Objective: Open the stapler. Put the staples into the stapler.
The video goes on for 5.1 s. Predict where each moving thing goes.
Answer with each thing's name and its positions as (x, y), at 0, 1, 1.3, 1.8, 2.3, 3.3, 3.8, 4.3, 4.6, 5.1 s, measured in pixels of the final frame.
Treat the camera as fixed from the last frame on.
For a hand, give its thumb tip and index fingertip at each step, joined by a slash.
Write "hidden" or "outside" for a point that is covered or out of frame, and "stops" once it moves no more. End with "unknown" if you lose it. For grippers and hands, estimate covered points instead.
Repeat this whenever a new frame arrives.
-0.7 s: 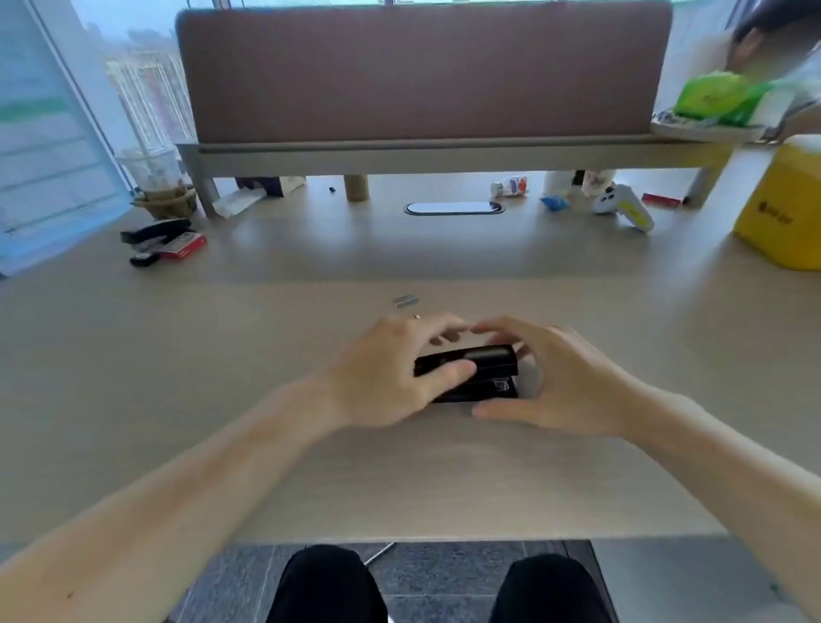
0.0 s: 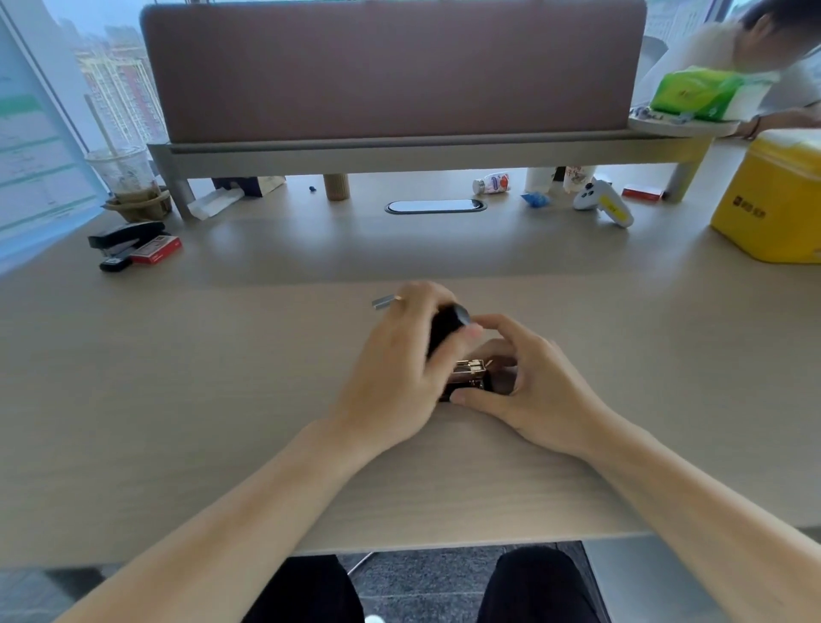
black stapler: (457, 372) (406, 382) (404, 383) (406, 383) (397, 382) (382, 383) (382, 383) (382, 383) (382, 383) (399, 381)
silver strip of staples: (384, 302) (384, 302) (384, 302) (384, 302) (384, 302) (437, 404) (435, 398) (449, 398) (443, 381) (454, 364)
left hand: (472, 328)/(455, 314) (281, 353)/(302, 357) (383, 386)/(387, 354) (378, 391)/(379, 373) (387, 282)/(378, 281) (427, 411)/(435, 391) (424, 413)/(432, 387) (430, 407)/(438, 390) (428, 385)/(438, 374) (439, 365)/(452, 359)
right hand: (452, 394)/(461, 328) (453, 395)/(455, 369) (452, 394)/(456, 369) (452, 394)/(454, 368) (452, 391)/(451, 360) (445, 416)/(446, 393) (460, 403)/(455, 397) (452, 409)/(450, 395) (452, 400)/(459, 380) (475, 375)/(469, 364)

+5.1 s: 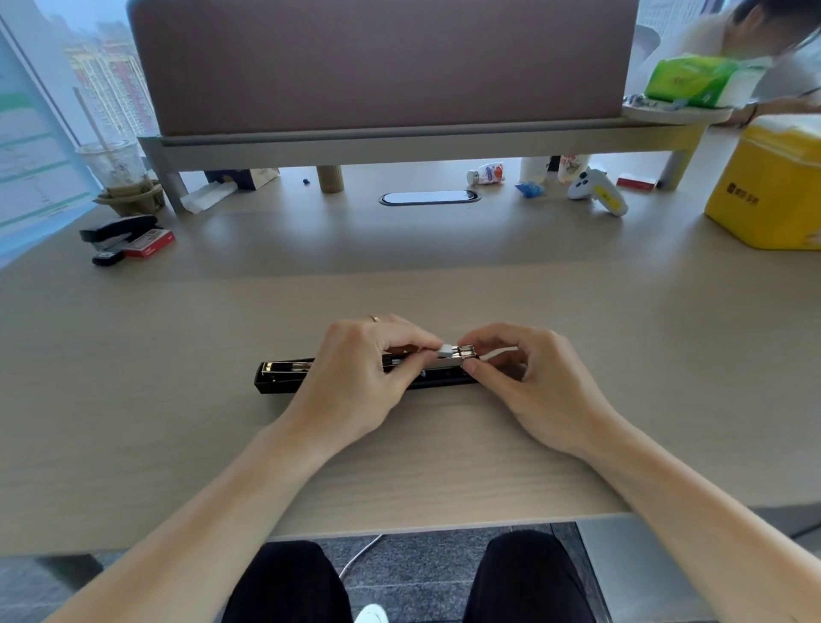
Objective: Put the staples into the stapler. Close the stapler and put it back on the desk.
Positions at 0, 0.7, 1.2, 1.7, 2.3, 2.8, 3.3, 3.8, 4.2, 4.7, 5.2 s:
black stapler: (391, 369) (392, 370) (395, 369) (401, 368) (399, 369) (417, 359) (423, 364) (433, 363) (426, 358) (390, 318) (370, 217)
left hand: (431, 352)/(444, 346) (426, 362)/(440, 343) (423, 367)/(427, 364) (345, 387)/(355, 359) (346, 374)/(361, 325) (435, 360)/(434, 326) (461, 314)/(421, 354) (466, 301)/(428, 361) (427, 370)/(408, 338) (383, 331)/(359, 313) (366, 225)/(350, 216)
right hand: (468, 362)/(461, 351) (468, 361)/(463, 358) (468, 363)/(463, 358) (465, 366)/(459, 358) (466, 364)/(459, 356) (467, 365)/(460, 358) (462, 369)/(461, 350) (461, 370)/(462, 351) (452, 372)/(457, 350) (422, 338)/(436, 287) (410, 316)/(416, 269)

